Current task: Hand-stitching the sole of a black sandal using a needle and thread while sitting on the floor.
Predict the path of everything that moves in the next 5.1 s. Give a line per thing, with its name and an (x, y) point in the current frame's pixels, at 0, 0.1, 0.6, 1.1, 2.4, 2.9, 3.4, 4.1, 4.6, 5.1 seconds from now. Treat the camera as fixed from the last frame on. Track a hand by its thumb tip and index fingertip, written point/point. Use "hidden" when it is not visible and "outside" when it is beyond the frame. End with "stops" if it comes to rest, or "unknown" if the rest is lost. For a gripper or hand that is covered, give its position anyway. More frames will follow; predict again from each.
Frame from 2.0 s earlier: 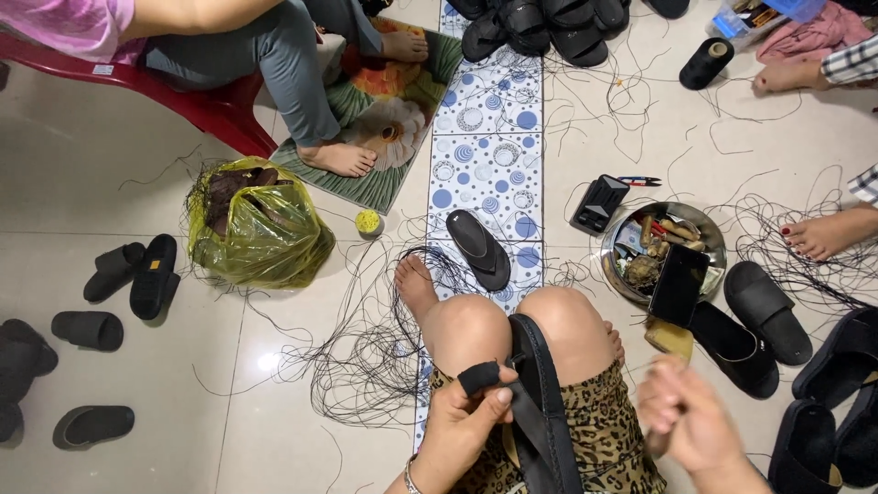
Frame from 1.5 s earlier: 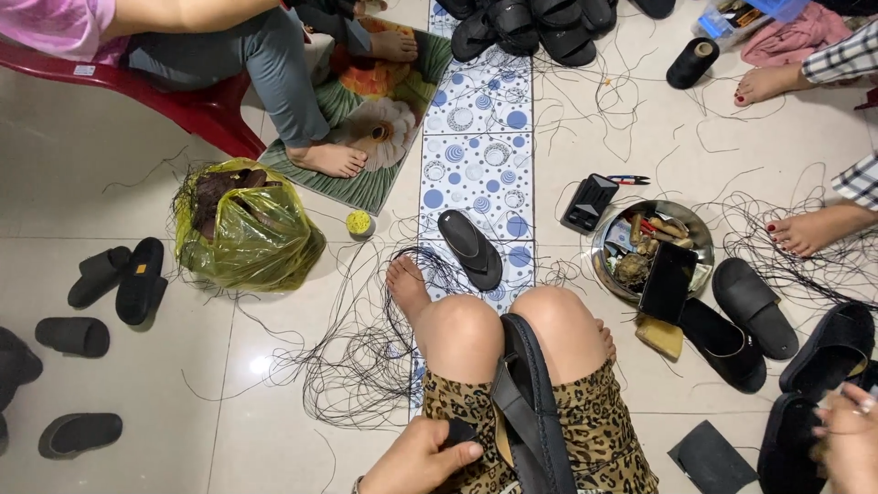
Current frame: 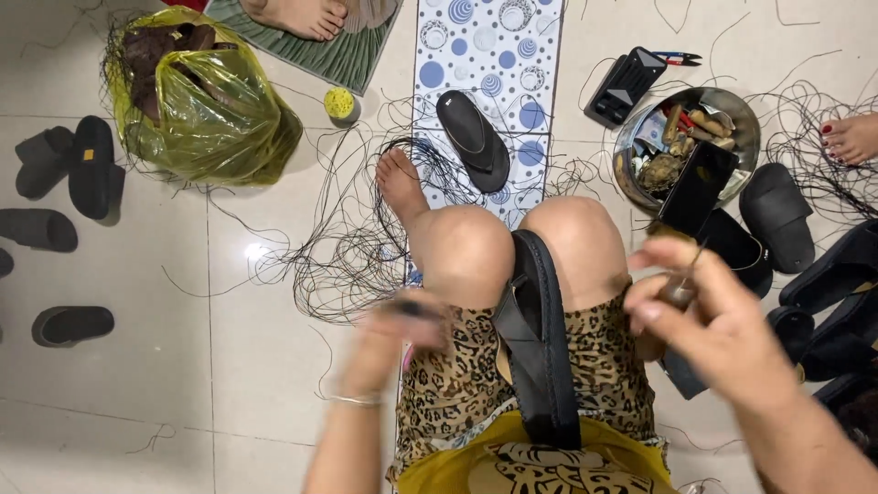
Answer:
wooden-handled stitching awl: (678, 290) (702, 292) (576, 342) (561, 337) (564, 333) (564, 334) (562, 330) (560, 337) (658, 349) (617, 331)
black stitching thread: (549, 277) (493, 271) (539, 351) (539, 348) (549, 337) hidden hidden (543, 333) (599, 344) (577, 329)
left hand: (417, 331)/(413, 336) (313, 304)/(313, 312) (522, 399)/(530, 377) (525, 391)/(533, 356) (532, 358)/(513, 367) (549, 361)/(516, 367) (561, 401)/(565, 384) (541, 347)/(518, 353) (542, 346)/(535, 293) (530, 339)/(531, 312)
right hand: (647, 314)/(640, 262) (676, 312)/(677, 245) (601, 369)/(560, 330) (606, 364)/(564, 328) (567, 344)/(565, 328) (567, 344)/(565, 331) (564, 342)/(571, 331) (573, 351)/(554, 307) (652, 350)/(619, 305) (588, 326)/(579, 331)

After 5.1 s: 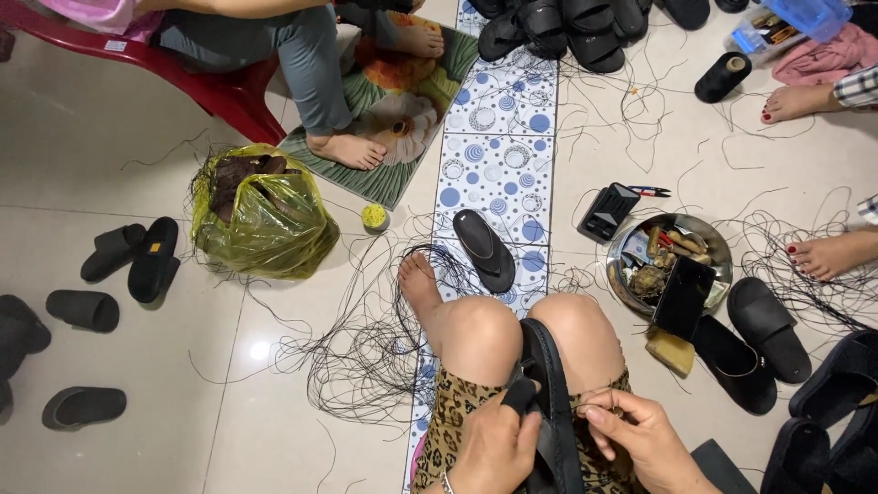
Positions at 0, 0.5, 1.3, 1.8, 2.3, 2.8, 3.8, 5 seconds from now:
black thong sandal: (549, 409) (550, 399) (550, 399) (550, 399) (550, 399) (550, 399) (572, 404) (559, 405)
wooden-handled stitching awl: (617, 416) (617, 443) hidden hidden hidden (648, 397) (602, 397) (590, 401)
black stitching thread: (579, 410) (573, 434) (662, 420) (553, 399) (549, 393) hidden hidden hidden
left hand: (536, 414)/(537, 390) (524, 395)/(528, 387) (501, 400)/(503, 382) (449, 385)/(480, 395) (397, 325)/(414, 341) (372, 382)/(370, 380) (586, 442)/(577, 431) (572, 456)/(570, 436)
right hand: (590, 410)/(583, 416) (585, 438)/(579, 450) (835, 386)/(826, 385) (590, 429)/(580, 400) (590, 375)/(586, 407) (603, 391)/(591, 383) (579, 377)/(590, 338) (562, 389)/(574, 349)

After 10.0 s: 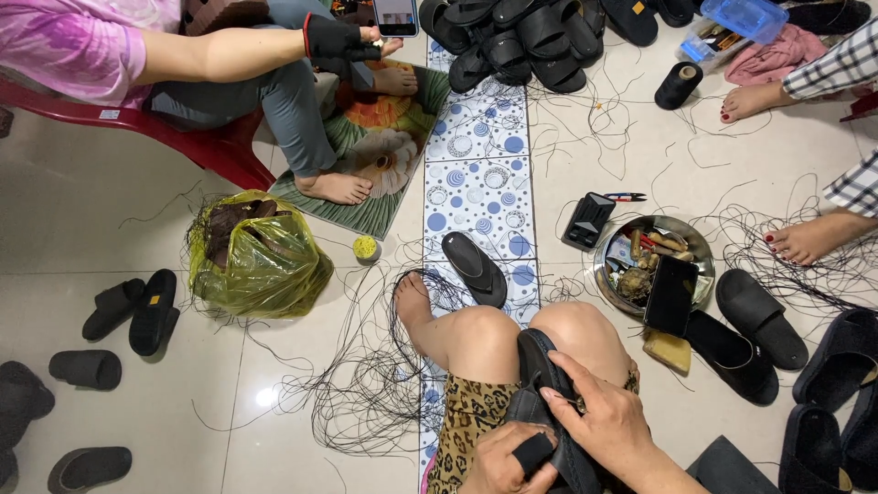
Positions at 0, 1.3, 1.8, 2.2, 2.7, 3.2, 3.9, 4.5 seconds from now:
wooden-handled stitching awl: (579, 405) (579, 405) (579, 404) (579, 405) (580, 405) (581, 404) (635, 415) (596, 434)
right hand: (551, 395)/(557, 354) (551, 394)/(557, 355) (551, 394)/(557, 355) (551, 394)/(556, 355) (551, 394)/(557, 355) (553, 397)/(558, 355) (623, 419)/(604, 378) (628, 459)/(584, 420)

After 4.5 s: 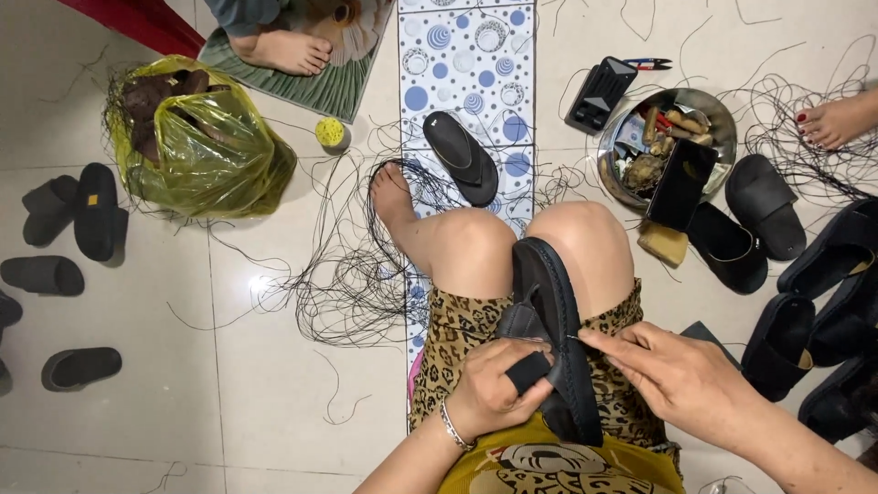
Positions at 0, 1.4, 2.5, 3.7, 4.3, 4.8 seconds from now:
wooden-handled stitching awl: (593, 344) (570, 333) (571, 335) (643, 339) (645, 364) (643, 345)
black stitching thread: (549, 349) (551, 332) (554, 333) (604, 336) (596, 337) (595, 327)
left hand: (556, 371)/(547, 357) (524, 349)/(519, 375) (552, 354)/(541, 361) (551, 339)/(551, 301) (559, 344)/(568, 313) (558, 346)/(569, 314)
right hand: (624, 368)/(581, 330) (576, 346)/(575, 330) (586, 349)/(567, 304) (664, 360)/(632, 319) (620, 368)/(602, 338) (612, 347)/(602, 323)

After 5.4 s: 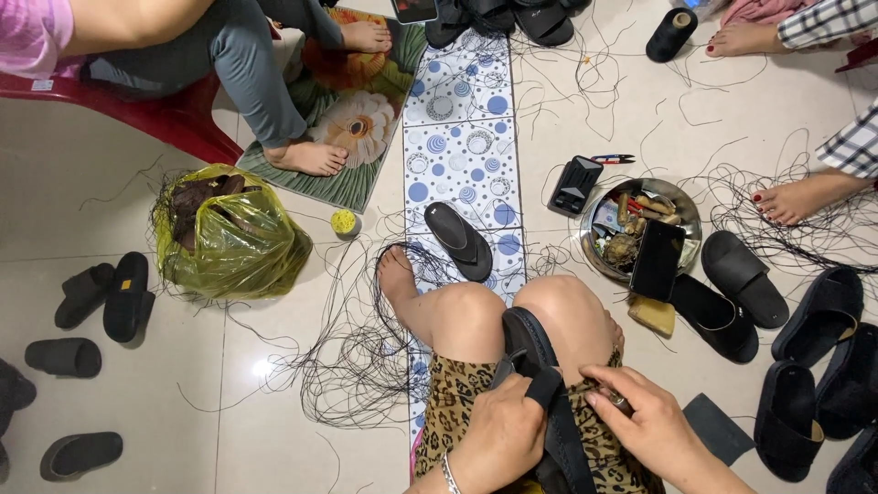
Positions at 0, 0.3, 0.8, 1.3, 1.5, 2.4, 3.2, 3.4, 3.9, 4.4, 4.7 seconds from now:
wooden-handled stitching awl: (613, 399) (613, 398) (630, 399) (617, 397) (611, 443) hidden hidden hidden (663, 384) (647, 389) (647, 388)
black stitching thread: (578, 391) (576, 391) (575, 386) (576, 396) (568, 387) (659, 421) (566, 383) (575, 382) (585, 377) stops
left hand: (537, 409)/(556, 372) (540, 397)/(547, 366) (513, 371)/(511, 350) (532, 394)/(530, 377) (511, 379)/(518, 371) (481, 429)/(465, 439) (397, 311)/(407, 332) (456, 326)/(465, 338) (356, 375)/(368, 388) (350, 355)/(360, 368) (363, 356)/(361, 359)
right hand: (594, 399)/(581, 371) (594, 397)/(587, 389) (600, 400)/(587, 381) (595, 399)/(585, 406) (589, 397)/(584, 412) (838, 331)/(841, 327) (590, 379)/(598, 420) (607, 367)/(602, 396) (625, 378)/(613, 373) (612, 383)/(600, 377) (612, 384)/(599, 372)

